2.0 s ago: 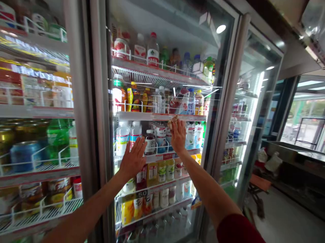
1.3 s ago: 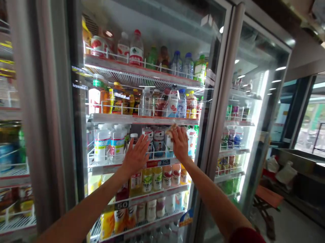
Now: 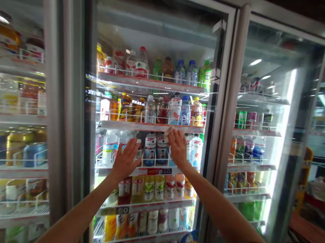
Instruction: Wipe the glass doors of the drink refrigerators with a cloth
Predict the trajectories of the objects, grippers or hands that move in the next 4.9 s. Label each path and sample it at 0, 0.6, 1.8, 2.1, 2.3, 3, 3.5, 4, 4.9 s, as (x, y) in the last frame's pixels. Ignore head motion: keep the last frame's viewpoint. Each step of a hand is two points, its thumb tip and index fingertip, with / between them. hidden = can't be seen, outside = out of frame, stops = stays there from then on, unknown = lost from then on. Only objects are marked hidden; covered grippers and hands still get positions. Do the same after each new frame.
small crumpled beige cloth: (170, 134) (120, 130) (165, 149) (182, 168) (194, 137) (175, 179) (162, 151) (126, 184) (102, 190)
left hand: (141, 156)/(140, 142) (101, 156)/(97, 142) (146, 159)/(148, 147) (168, 161)/(172, 151) (174, 166)/(178, 156) (162, 178)/(165, 166) (139, 180)/(142, 167) (109, 185)/(109, 172) (97, 189)/(94, 174)
right hand: (172, 146)/(169, 137) (123, 141)/(116, 133) (169, 156)/(165, 150) (185, 164)/(181, 159) (193, 155)/(190, 148) (180, 180)/(174, 176) (165, 169)/(159, 162) (133, 182)/(125, 176) (109, 190)/(102, 185)

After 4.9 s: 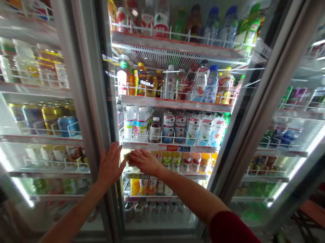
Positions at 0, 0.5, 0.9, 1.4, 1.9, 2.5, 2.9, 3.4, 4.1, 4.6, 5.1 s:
small crumpled beige cloth: (130, 159) (172, 128) (194, 133) (209, 155) (222, 138) (198, 140) (177, 143) (288, 139) (311, 97) outside outside
left hand: (126, 158)/(123, 145) (156, 150)/(156, 138) (176, 147)/(180, 136) (193, 152)/(199, 143) (198, 149)/(204, 140) (184, 141)/(190, 129) (171, 140)/(176, 128) (243, 145)/(257, 132) (300, 102)/(321, 84) (299, 102)/(320, 84) (301, 103)/(317, 86)
right hand: (137, 160)/(129, 155) (174, 146)/(168, 139) (195, 145)/(191, 139) (212, 152)/(206, 147) (223, 148)/(221, 140) (205, 142)/(201, 134) (186, 142)/(179, 136) (272, 147)/(284, 138) (307, 106)/(314, 95) outside outside

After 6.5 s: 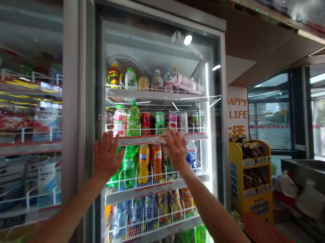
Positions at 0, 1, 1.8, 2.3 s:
small crumpled beige cloth: (167, 137) (175, 147) (198, 151) (174, 155)
left hand: (124, 146)/(118, 131) (125, 156)/(119, 141) stops
right hand: (168, 145)/(164, 135) (176, 155)/(177, 145) (189, 160)/(194, 150) (176, 167)/(178, 157)

